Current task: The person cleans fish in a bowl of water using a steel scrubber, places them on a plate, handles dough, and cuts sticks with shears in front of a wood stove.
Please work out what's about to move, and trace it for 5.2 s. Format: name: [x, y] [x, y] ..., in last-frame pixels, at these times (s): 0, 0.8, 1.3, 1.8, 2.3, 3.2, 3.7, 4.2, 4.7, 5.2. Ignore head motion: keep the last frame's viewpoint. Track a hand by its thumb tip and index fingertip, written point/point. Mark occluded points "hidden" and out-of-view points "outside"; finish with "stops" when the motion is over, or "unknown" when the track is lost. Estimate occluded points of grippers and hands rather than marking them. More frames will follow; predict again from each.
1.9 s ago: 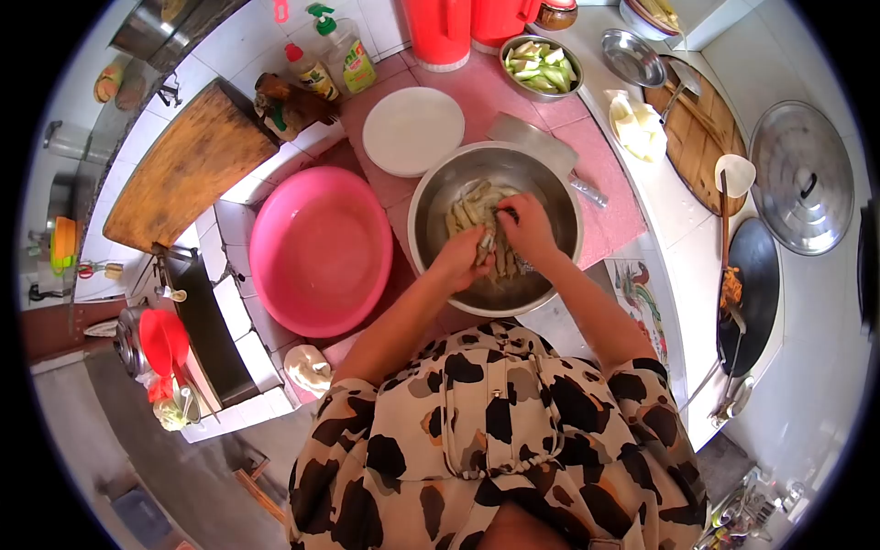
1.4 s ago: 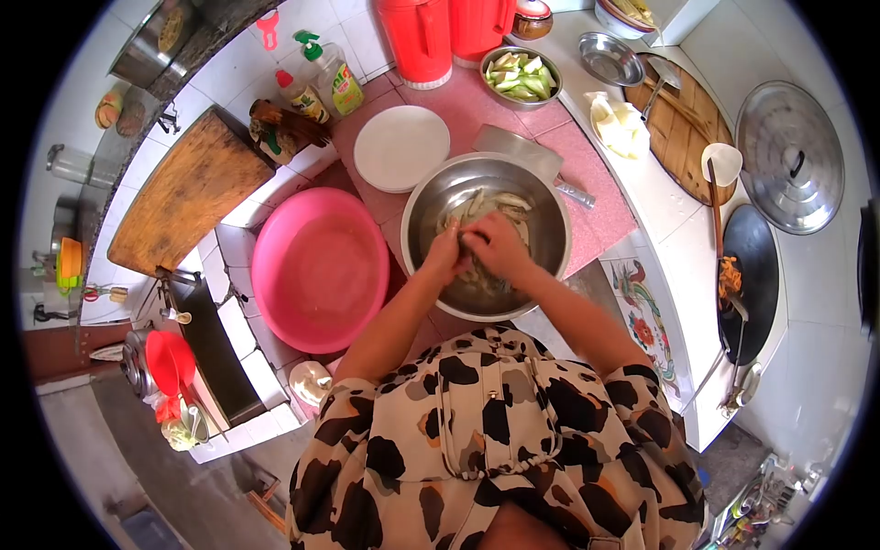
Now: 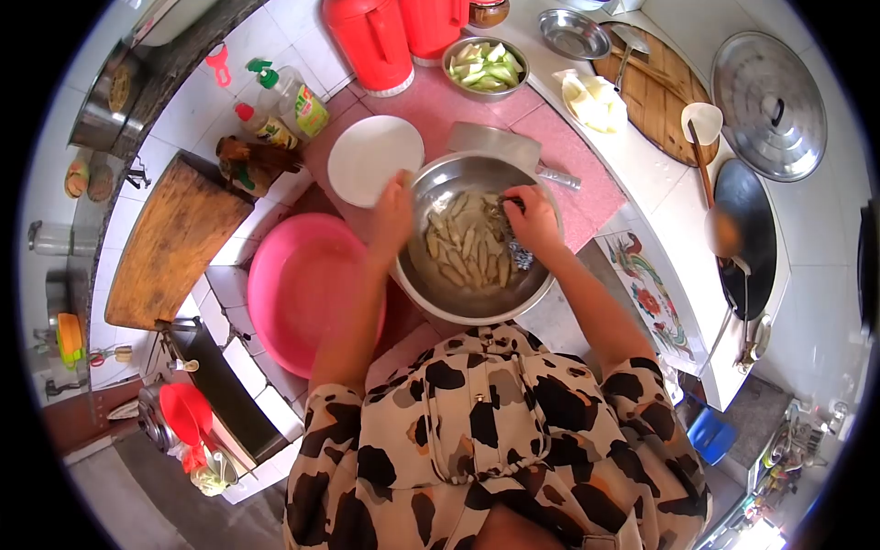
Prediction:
steel wool scrubber: [517, 245] [518, 242] [509, 241] [461, 241] [482, 232] [472, 243] [517, 250] [515, 244] [462, 224] [529, 263]
small brown fish: hidden [459, 223] [463, 230] [457, 239] [444, 205] [460, 217] [470, 224] [467, 226] [451, 226] [413, 202]
left hand: [405, 183]/[405, 177] [461, 204]/[478, 212] [455, 209]/[476, 223] [446, 209]/[465, 225] [457, 222]/[439, 217] [463, 219]/[474, 226] [457, 215]/[465, 206] [453, 219]/[460, 208] [443, 202]/[459, 194] [448, 217]/[452, 197]
right hand: [508, 204]/[509, 195] [514, 213]/[515, 202] [497, 204]/[499, 199] [465, 241]/[466, 236] [483, 227]/[481, 217] [471, 230]/[471, 223] [513, 213]/[514, 205] [512, 204]/[515, 196] [463, 220]/[462, 208] [521, 236]/[519, 226]

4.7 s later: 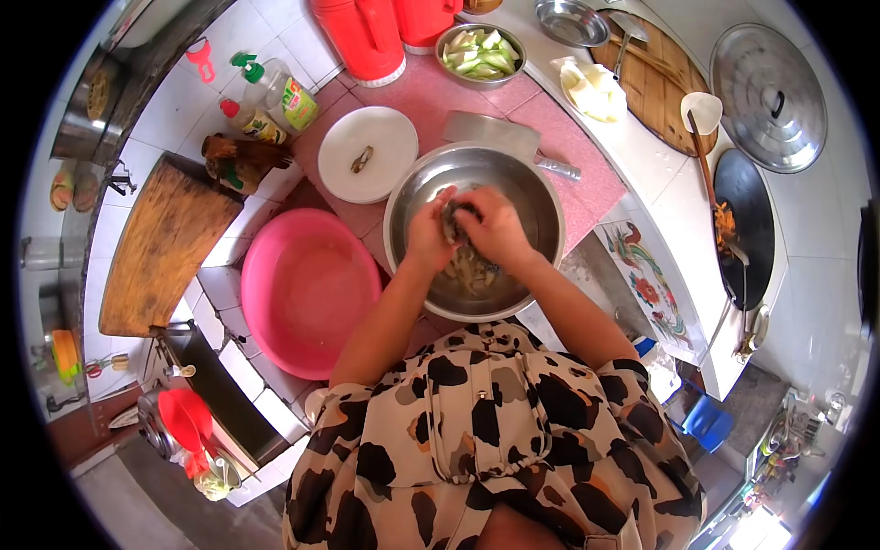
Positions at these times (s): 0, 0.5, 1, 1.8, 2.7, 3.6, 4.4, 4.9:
steel wool scrubber: [461, 220] [531, 259] [539, 260] [515, 238] hidden [481, 248] [488, 245] [477, 259]
small brown fish: [448, 220] [406, 195] [362, 171] stops
small tan fish: hidden hidden hidden [479, 243] hidden [471, 245] [461, 235] [459, 234]
left hand: [439, 197]/[456, 187] [446, 212]/[448, 190] [446, 208]/[449, 205] [469, 247]/[479, 240] [444, 236]/[435, 220] [477, 256]/[478, 235] [471, 240]/[466, 237] [450, 222]/[476, 227]
right hand: [462, 216]/[461, 203] [522, 231]/[520, 220] [537, 229]/[537, 217] [502, 199]/[503, 192] [495, 236]/[487, 228] [479, 237]/[477, 233] [491, 250]/[484, 242] [481, 257]/[473, 247]

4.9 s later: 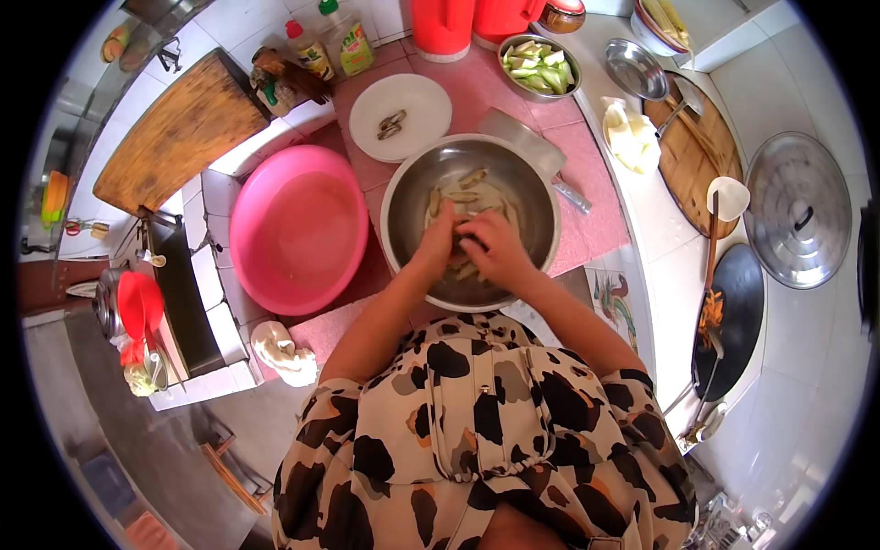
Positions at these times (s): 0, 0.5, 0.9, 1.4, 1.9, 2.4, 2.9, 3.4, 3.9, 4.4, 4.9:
steel wool scrubber: [463, 245] [460, 237] [487, 223] [496, 237] [507, 251] [488, 218] [477, 205] [464, 209] [492, 238] [485, 216] [496, 242]
small tan fish: [456, 219] [455, 217] [454, 216] [465, 220] [445, 200] [406, 127] stops
left hand: [452, 204]/[474, 218] [452, 204]/[467, 213] [454, 221]/[457, 215] [455, 225]/[466, 218] [439, 207]/[447, 184] [475, 185]/[473, 176] [461, 186]/[470, 195] [459, 188]/[465, 203] [453, 183]/[470, 202] [456, 189]/[468, 206] [455, 201]/[461, 195]
right hand: [468, 244]/[464, 231] [463, 227]/[461, 219] [491, 227]/[493, 215] [487, 206]/[489, 201] [508, 219]/[509, 211] [489, 222]/[494, 208] [474, 207]/[480, 195] [465, 203]/[469, 197] [488, 207]/[493, 198] [480, 199]/[483, 194] [504, 202]/[509, 194]

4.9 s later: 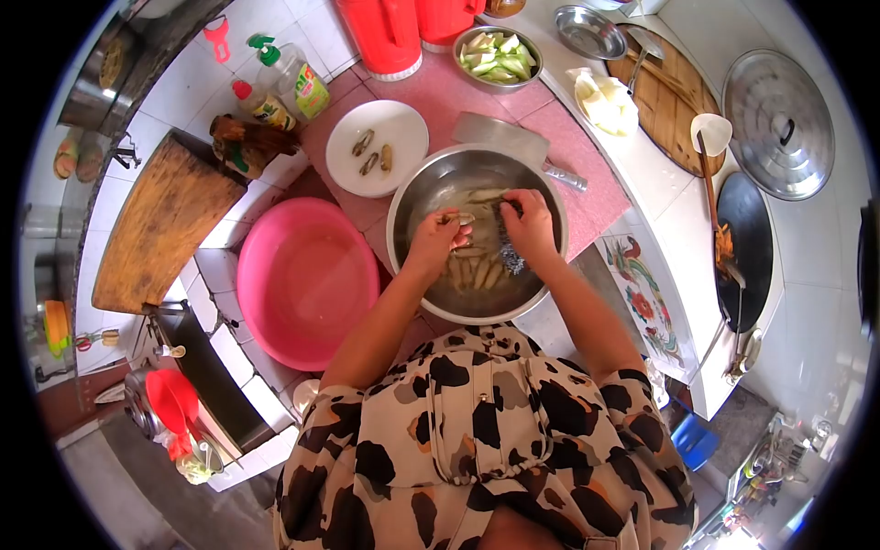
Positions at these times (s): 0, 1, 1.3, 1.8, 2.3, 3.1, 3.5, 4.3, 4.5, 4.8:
steel wool scrubber: [509, 247] [505, 234] [518, 248] [503, 225] [475, 213] [493, 219] [502, 220] [490, 232] [493, 251] [485, 228]
small brown fish: [458, 219] [446, 217] [414, 195] [360, 158] stops
small brown fish: hidden hidden hidden [466, 217] [457, 224] [454, 227] [450, 217] [476, 239] [461, 232] [457, 231]
left hand: [456, 218]/[459, 209] [439, 219]/[432, 198] [448, 197]/[455, 177] [468, 204]/[472, 210] [445, 214]/[456, 228] [451, 224]/[461, 230] [458, 234]/[458, 230] [466, 254]/[470, 238] [463, 244]/[466, 233] [452, 217]/[463, 222]
right hand: [505, 206]/[508, 197] [498, 214]/[497, 205] [517, 239]/[517, 228] [499, 230]/[503, 215] [472, 208]/[478, 200] [485, 219]/[488, 212] [497, 224]/[499, 211] [481, 225]/[482, 220] [480, 236]/[479, 230] [489, 229]/[487, 220]

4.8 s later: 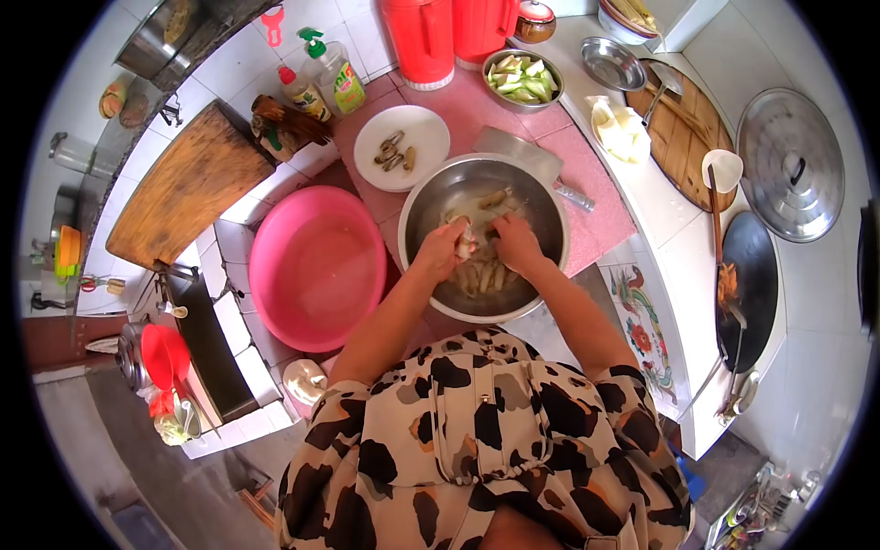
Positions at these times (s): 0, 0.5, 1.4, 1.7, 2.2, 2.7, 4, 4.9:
steel wool scrubber: [492, 234] [518, 250] [540, 248] [496, 247] [497, 229] [512, 227] [488, 239] [488, 230]
small brown fish: [466, 236] [477, 238] [392, 153] stops
left hand: [462, 218]/[471, 225] [473, 225]/[484, 236] [496, 204]/[496, 193] [478, 217]/[480, 224] [462, 230]/[473, 240] [469, 223]/[478, 230] [470, 226]/[483, 232] [471, 227]/[477, 224]
right hand: [496, 235]/[494, 227] [500, 212]/[503, 207] [529, 230]/[532, 220] [500, 252]/[496, 239] [487, 206]/[488, 202] [505, 197]/[506, 192] [481, 230]/[482, 224] [482, 213]/[483, 206]

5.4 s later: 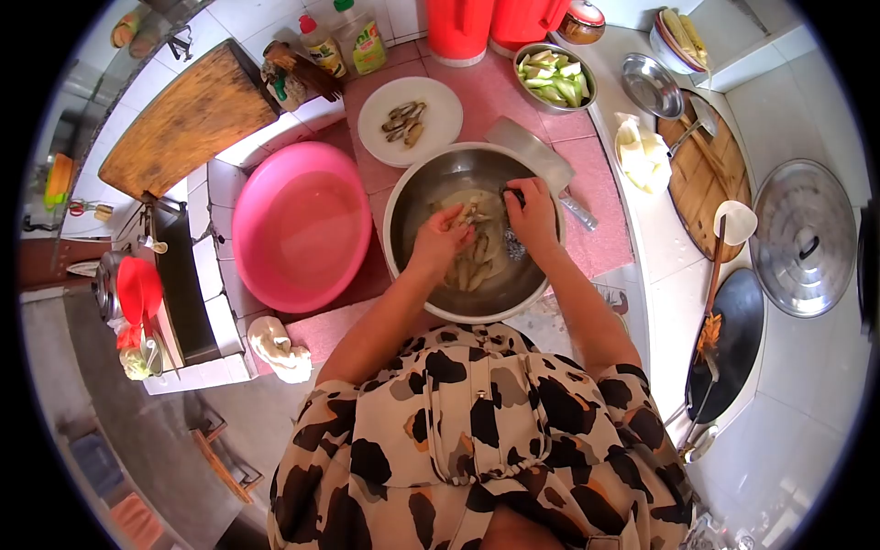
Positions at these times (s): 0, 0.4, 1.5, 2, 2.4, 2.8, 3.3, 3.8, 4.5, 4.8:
steel wool scrubber: [513, 231] [513, 239] [523, 245] [494, 236] [498, 240] [502, 232] [491, 233] [489, 244] [538, 248] [538, 256]
small tan fish: [467, 216] [452, 221] [420, 150] [385, 141] stops
small brown fish: hidden hidden hidden hidden [456, 215] [468, 217] [461, 223] [472, 229] hidden hidden
left hand: [465, 226]/[465, 209] [461, 236]/[456, 209] [418, 167]/[409, 143] [465, 215]/[465, 211] [454, 203]/[465, 212] [460, 204]/[475, 210] [454, 208]/[472, 215] [465, 211]/[477, 227] [501, 217]/[500, 209] [468, 191]/[465, 187]
right hand: [508, 196]/[510, 186] [505, 211]/[506, 197] [519, 210]/[522, 204] [490, 245]/[495, 226] [491, 215]/[496, 204] [500, 197]/[503, 196] [495, 221]/[496, 212] [480, 198]/[485, 196] [544, 215]/[546, 210] [544, 219]/[548, 212]

